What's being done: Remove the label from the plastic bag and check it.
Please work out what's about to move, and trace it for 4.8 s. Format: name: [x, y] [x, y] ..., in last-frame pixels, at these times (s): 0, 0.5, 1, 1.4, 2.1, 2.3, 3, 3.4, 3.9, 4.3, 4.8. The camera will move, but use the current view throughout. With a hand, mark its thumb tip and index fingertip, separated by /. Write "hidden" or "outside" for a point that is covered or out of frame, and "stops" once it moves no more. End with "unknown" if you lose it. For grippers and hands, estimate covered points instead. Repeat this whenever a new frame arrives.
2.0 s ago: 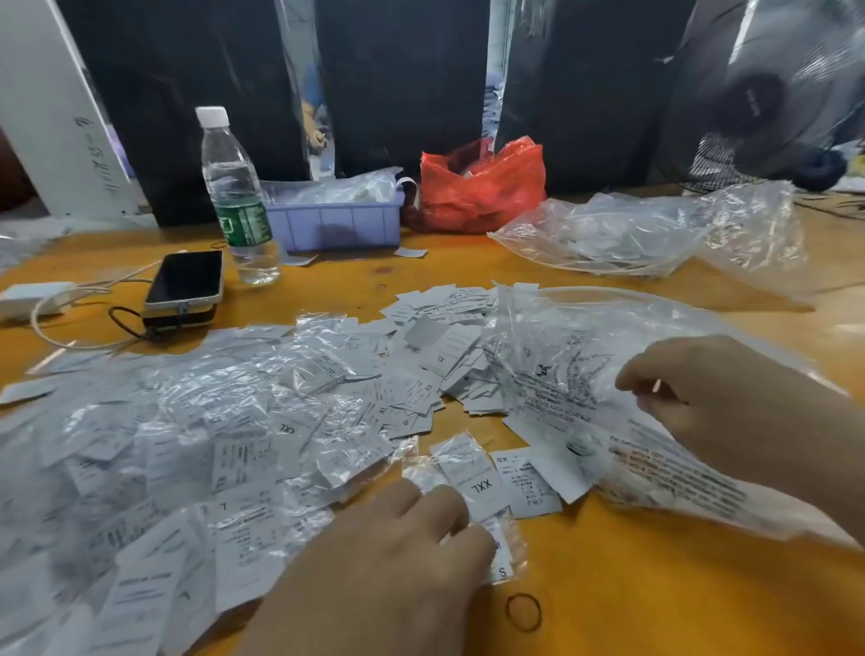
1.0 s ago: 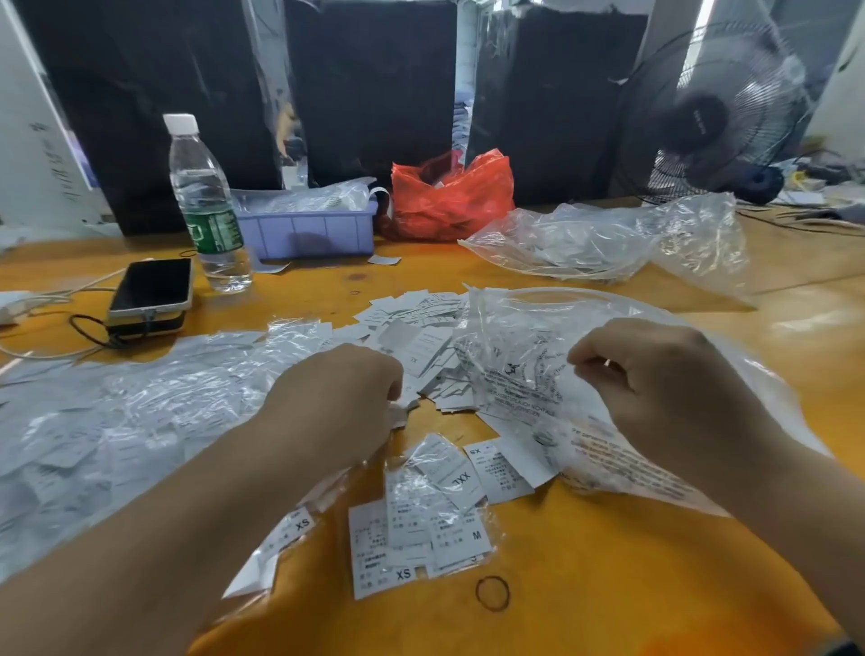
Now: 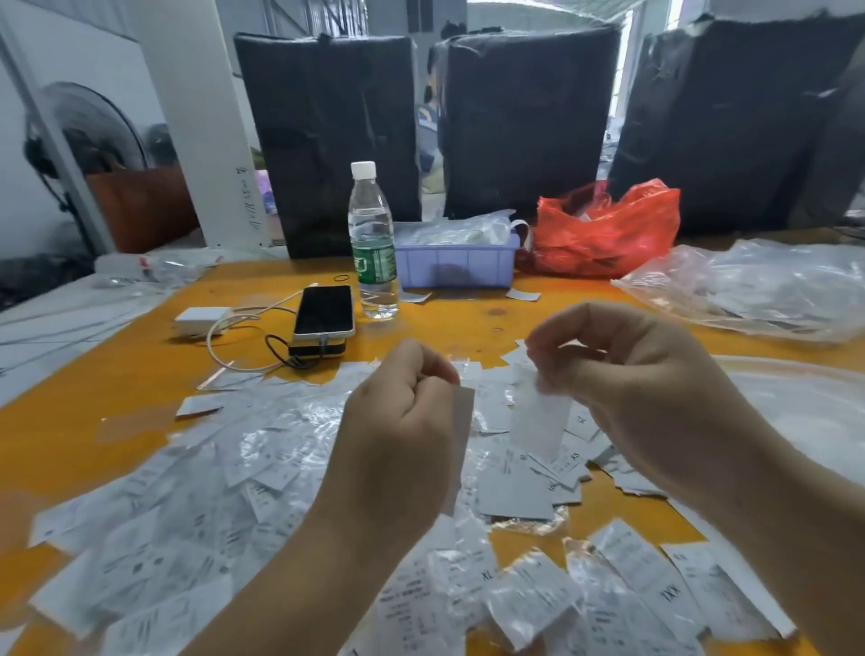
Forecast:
white paper label, size L: [459, 444] [536, 489] [555, 501] [527, 501] [598, 421] [597, 437] [577, 493] [568, 503] [586, 451] [574, 460] [574, 446]
small clear plastic sleeve: [539, 413] [540, 437] [548, 420] [536, 433] [546, 456] [542, 458] [530, 466] [560, 489] [559, 425] [541, 419] [538, 436]
left hand: [427, 382]/[464, 388] [523, 403]/[554, 438] [563, 431]/[570, 444] [584, 432]/[544, 442] [594, 489]/[520, 470] [590, 495]/[528, 475] [582, 504]/[567, 470] [511, 396]/[525, 400] [552, 437]/[551, 401] [524, 410]/[546, 419] [535, 427]/[552, 421]
right hand: [533, 360]/[524, 346] [544, 391]/[548, 376] [534, 370]/[544, 358] [551, 445]/[519, 447] [606, 451]/[577, 446] [604, 471]/[580, 425] [559, 482]/[557, 489] [564, 519]/[546, 507] [575, 456]/[569, 470] [556, 483]/[551, 475] [547, 481]/[555, 479]

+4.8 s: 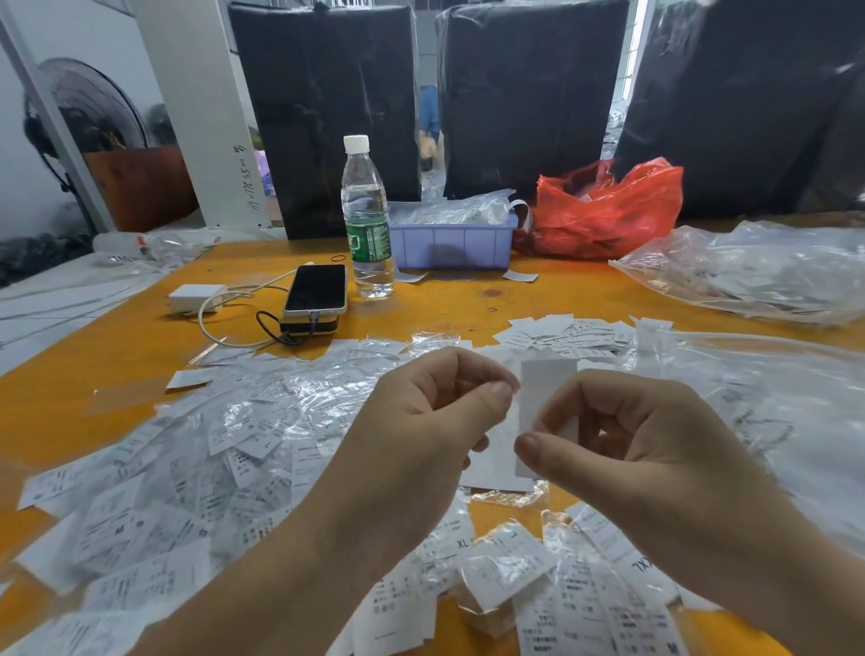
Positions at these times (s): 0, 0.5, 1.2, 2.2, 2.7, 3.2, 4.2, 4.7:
white paper label, size L: [546, 413] [549, 412] [588, 329] [589, 380] [588, 358] [574, 366] [568, 362] [571, 359]
small clear plastic sleeve: [511, 403] [514, 441] [509, 394] [523, 391] [521, 414] [517, 416] [522, 437] [518, 423]
left hand: [509, 395]/[527, 390] [557, 405]/[546, 429] [524, 400]/[507, 403] [540, 388]/[536, 406] [540, 415]/[550, 429] [552, 404]/[547, 425] [561, 419]/[559, 432] [542, 410]/[551, 431]
right hand: [516, 447]/[527, 446] [534, 417]/[524, 424] [546, 439]/[562, 346] [594, 399]/[578, 367] [597, 356]/[601, 385] [560, 424]/[529, 393] [550, 421]/[519, 404] [548, 412]/[518, 402]

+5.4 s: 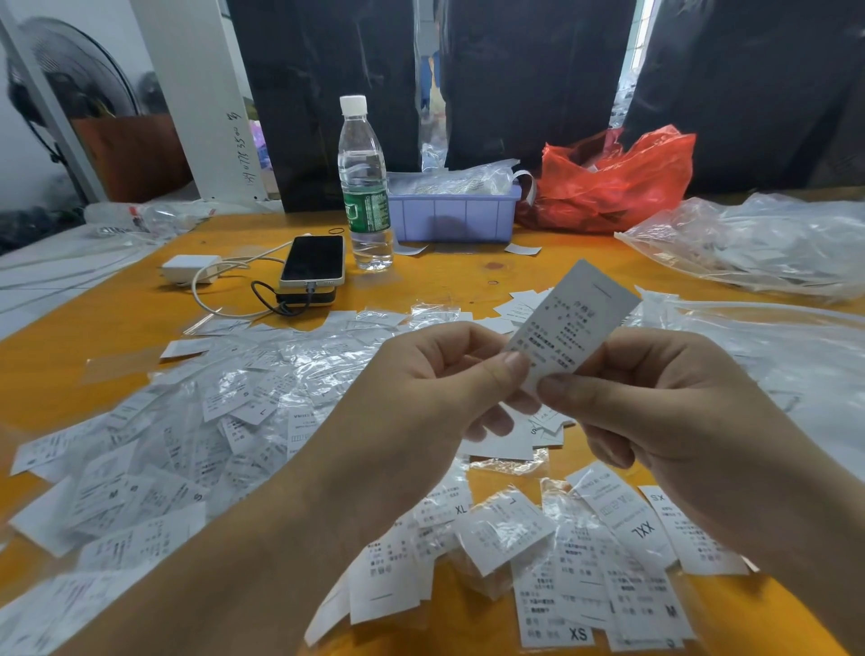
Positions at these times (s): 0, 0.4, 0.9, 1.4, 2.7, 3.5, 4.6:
white paper label, size L: [570, 326] [578, 327] [598, 314] [612, 312] [604, 321] [604, 321] [607, 314]
small clear plastic sleeve: [511, 381] [513, 389] [510, 367] [516, 354] [519, 378] [523, 382] [516, 378]
left hand: [527, 357]/[541, 376] [545, 366]/[541, 373] [534, 357]/[541, 370] [529, 350]/[528, 376] [539, 369]/[534, 393] [542, 375]/[547, 391] [536, 372]/[529, 393]
right hand: [542, 399]/[514, 377] [553, 378]/[525, 376] [579, 365]/[579, 395] [603, 368]/[609, 397] [590, 381]/[588, 398] [581, 383]/[567, 395] [587, 369]/[563, 381]

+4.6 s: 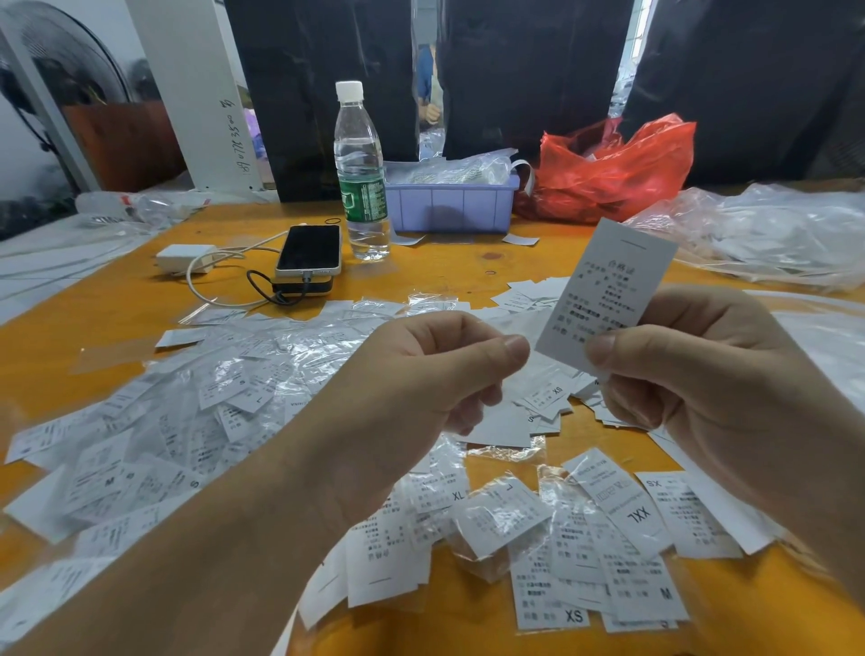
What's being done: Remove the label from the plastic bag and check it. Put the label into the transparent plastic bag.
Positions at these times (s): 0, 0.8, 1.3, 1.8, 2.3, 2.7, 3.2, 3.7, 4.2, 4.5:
white paper label, size L: [605, 298] [589, 314] [582, 324] [576, 320] [535, 352] [510, 378] [505, 383] hidden hidden hidden
small clear plastic sleeve: [514, 363] [524, 380] [517, 374] [521, 374] [507, 378] [507, 380] [502, 385] hidden hidden hidden
white paper label, size XS: hidden hidden hidden hidden hidden hidden hidden [546, 391] [546, 391] [563, 395]
left hand: [534, 356]/[527, 377] [564, 365]/[555, 382] [543, 360]/[547, 377] [546, 351]/[550, 353] [536, 348]/[541, 361] [538, 351]/[547, 352] [538, 352]/[536, 362] [442, 354]/[422, 299] [488, 432]/[491, 388] [499, 438]/[496, 393]
right hand: [585, 354]/[560, 364] [563, 370]/[530, 361] [555, 376]/[527, 373] [541, 389]/[509, 371] [538, 363]/[540, 365] [562, 356]/[552, 350] [528, 383]/[527, 357] [571, 340]/[571, 332] [536, 398]/[533, 394] [525, 404]/[551, 395]

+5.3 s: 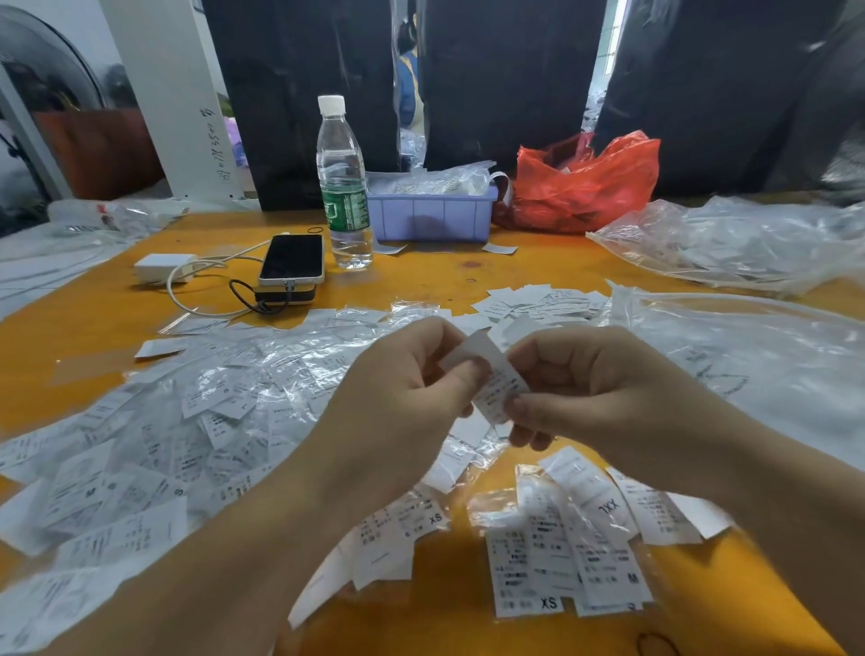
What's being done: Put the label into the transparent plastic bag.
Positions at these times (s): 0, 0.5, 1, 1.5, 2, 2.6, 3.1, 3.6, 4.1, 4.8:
white paper label, size XS: [487, 376] [641, 390] [755, 413] [628, 390] [528, 372] hidden hidden [514, 371] [538, 411] [539, 392]
small clear plastic sleeve: hidden hidden hidden [674, 356] [548, 385] [526, 369] [525, 404] [541, 381] [558, 382] [548, 387]
left hand: [485, 358]/[488, 371] [565, 347]/[598, 372] [664, 372]/[683, 405] [566, 345]/[581, 380] [488, 360]/[531, 377] [519, 360]/[516, 385] [534, 373]/[546, 377] [498, 355]/[514, 358] [538, 385]/[534, 411] [552, 379]/[544, 378]
right hand: [502, 405]/[488, 394] [782, 396]/[719, 387] [767, 403]/[733, 397] [671, 381]/[669, 334] [541, 352]/[528, 299] [550, 357]/[525, 347] [537, 417]/[520, 423] [574, 384]/[558, 396] [582, 378]/[577, 387] [557, 425]/[532, 403]

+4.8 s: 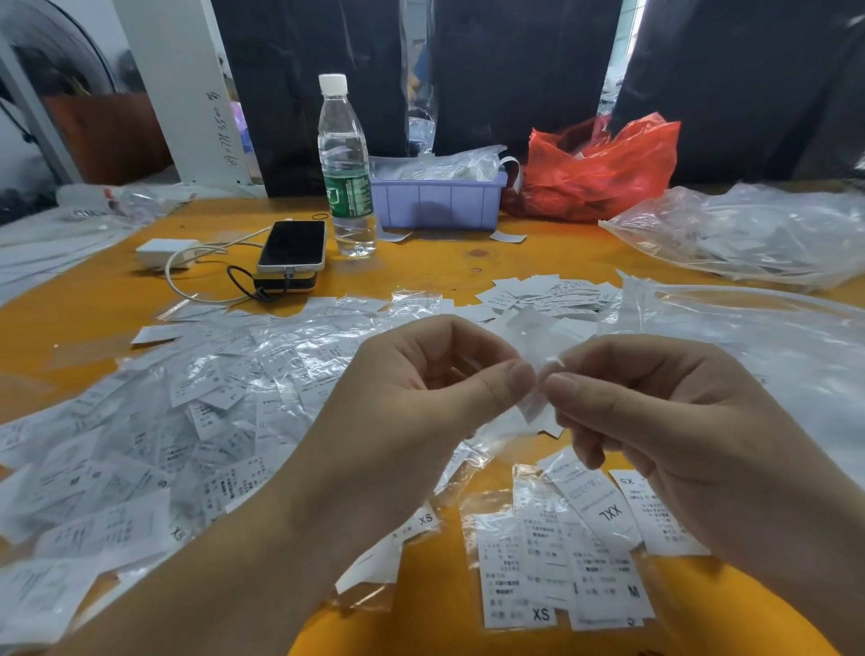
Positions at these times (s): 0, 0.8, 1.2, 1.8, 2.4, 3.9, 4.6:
white paper label, size XS: [524, 395] [494, 329] [508, 335] [525, 342] [520, 336] [514, 333] [496, 341]
small clear plastic sleeve: [543, 385] [591, 411] [570, 452] [579, 448] [571, 428] [549, 419] [565, 416]
left hand: [549, 377]/[540, 375] [484, 351]/[499, 329] [497, 362]/[514, 340] [513, 364]/[526, 351] [518, 364]/[525, 342] [550, 389]/[535, 368] [520, 374]/[504, 310]
right hand: [551, 428]/[527, 402] [599, 392]/[598, 357] [558, 426]/[558, 357] [577, 399]/[573, 322] [582, 382]/[577, 320] [541, 421]/[524, 419] [560, 405]/[541, 396]

